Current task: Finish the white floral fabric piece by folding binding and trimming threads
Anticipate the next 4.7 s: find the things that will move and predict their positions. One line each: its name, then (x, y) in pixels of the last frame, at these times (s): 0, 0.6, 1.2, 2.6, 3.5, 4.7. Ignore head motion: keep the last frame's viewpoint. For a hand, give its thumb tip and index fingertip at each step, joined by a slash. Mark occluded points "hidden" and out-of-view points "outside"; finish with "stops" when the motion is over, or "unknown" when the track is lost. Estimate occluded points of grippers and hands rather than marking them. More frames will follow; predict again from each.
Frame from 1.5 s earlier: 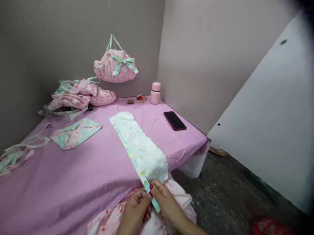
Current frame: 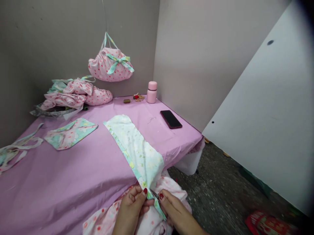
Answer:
small metal thread snips: (156, 196) (156, 196) (152, 192) hidden (168, 167) hidden
right hand: (159, 195)/(157, 205) (158, 195)/(159, 206) (151, 188)/(148, 196) (148, 186)/(148, 193) (157, 169)/(164, 169) (173, 181)/(169, 191)

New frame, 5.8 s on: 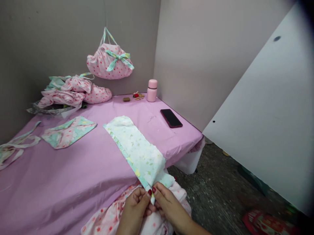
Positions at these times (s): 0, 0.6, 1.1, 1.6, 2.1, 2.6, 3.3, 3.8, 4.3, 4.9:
small metal thread snips: hidden hidden hidden hidden hidden hidden hidden (153, 189) (162, 192) (157, 191)
left hand: (155, 189)/(151, 199) (154, 189)/(151, 199) (154, 190)/(152, 200) (154, 192)/(150, 205) (154, 193)/(151, 205) (154, 193)/(150, 205) (154, 193)/(150, 205) (149, 183)/(148, 186) (149, 185)/(147, 188) (150, 185)/(147, 189)
right hand: (152, 187)/(153, 198) (152, 186)/(154, 197) (153, 186)/(154, 196) (150, 181)/(151, 192) (148, 181)/(148, 190) (148, 180)/(147, 189) (150, 182)/(150, 190) (152, 201)/(153, 202) (163, 188)/(158, 197) (154, 192)/(157, 197)

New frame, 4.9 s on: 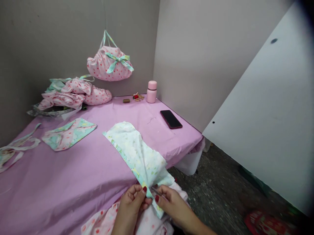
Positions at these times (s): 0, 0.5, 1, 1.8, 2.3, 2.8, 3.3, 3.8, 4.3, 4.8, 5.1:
small metal thread snips: (158, 193) (174, 171) (164, 189) (150, 188) (150, 188) (149, 187) (148, 186) (149, 186) (147, 183) (150, 186) (151, 187)
left hand: (149, 187)/(147, 191) (149, 186)/(146, 191) (150, 188)/(146, 193) (151, 188)/(147, 192) (151, 188)/(148, 193) (151, 188)/(148, 192) (150, 188)/(148, 193) (150, 189)/(148, 195) (150, 189)/(148, 200) stops
right hand: (154, 193)/(158, 199) (165, 173)/(166, 175) (167, 186)/(164, 193) (151, 186)/(147, 194) (151, 188)/(145, 194) (150, 187)/(146, 194) (149, 187)/(149, 197) (150, 186)/(149, 195) (148, 181)/(147, 191) stops

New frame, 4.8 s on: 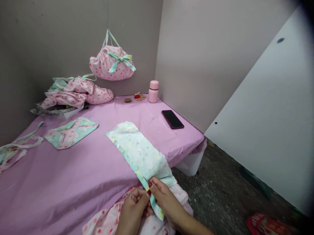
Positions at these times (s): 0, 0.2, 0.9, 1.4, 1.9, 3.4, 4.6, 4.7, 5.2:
small metal thread snips: (151, 186) (152, 188) (156, 192) (163, 199) (171, 170) (157, 198) (155, 195) stops
left hand: (152, 190)/(149, 200) (152, 189)/(149, 200) (150, 184)/(148, 185) (150, 185)/(148, 188) (150, 186)/(147, 190) (154, 192)/(151, 197) (155, 193)/(152, 199) (155, 191)/(152, 196) (154, 189)/(151, 196)
right hand: (148, 182)/(148, 190) (148, 182)/(147, 191) (151, 199)/(152, 200) (162, 203)/(161, 207) (165, 174)/(164, 171) (158, 194)/(158, 205) (153, 192)/(155, 202) (153, 192)/(155, 203) (152, 190)/(152, 201)

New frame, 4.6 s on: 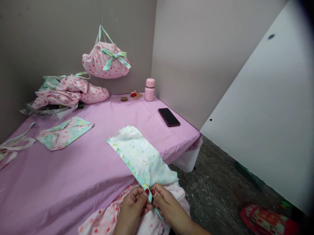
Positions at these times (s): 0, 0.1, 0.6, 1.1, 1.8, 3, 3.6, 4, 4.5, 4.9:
small metal thread snips: (151, 192) (151, 192) (150, 191) (150, 190) (148, 187) (145, 182) (145, 181) (152, 187) (154, 189) (152, 188)
left hand: (152, 190)/(149, 196) (151, 189)/(149, 194) (150, 187)/(148, 193) (150, 187)/(147, 192) (146, 184)/(146, 188) (146, 185)/(145, 190) (145, 185)/(145, 191) (147, 185)/(145, 191) (142, 178)/(142, 181) (145, 184)/(143, 185)
right hand: (150, 189)/(151, 200) (150, 189)/(151, 200) (149, 187)/(149, 198) (149, 188)/(151, 200) (147, 185)/(149, 196) (146, 183)/(147, 193) (144, 183)/(146, 192) (147, 192)/(146, 193) (149, 195)/(152, 200) (155, 186)/(156, 198)

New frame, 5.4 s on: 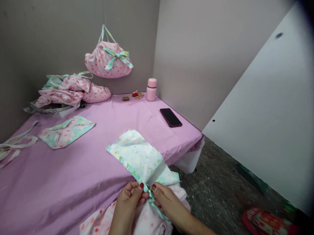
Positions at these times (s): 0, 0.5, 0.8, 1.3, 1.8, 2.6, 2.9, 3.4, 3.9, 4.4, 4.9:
small metal thread snips: (150, 188) (146, 184) (146, 184) (146, 184) (145, 183) (146, 184) (145, 183) (145, 183) (145, 182) (152, 189) (170, 203)
left hand: (146, 185)/(143, 187) (146, 185)/(143, 186) (146, 185)/(143, 187) (146, 185)/(144, 187) (146, 185)/(144, 187) (146, 185)/(145, 188) (147, 186)/(146, 189) (148, 186)/(146, 190) (148, 186)/(146, 190) (143, 179)/(141, 183) (144, 181)/(140, 186)
right hand: (151, 184)/(153, 197) (147, 183)/(150, 194) (146, 183)/(150, 194) (147, 183)/(149, 194) (147, 183)/(149, 194) (146, 180)/(148, 192) (145, 180)/(147, 191) (145, 180)/(148, 192) (146, 180)/(150, 193) (147, 196)/(149, 202) (164, 209)/(175, 213)

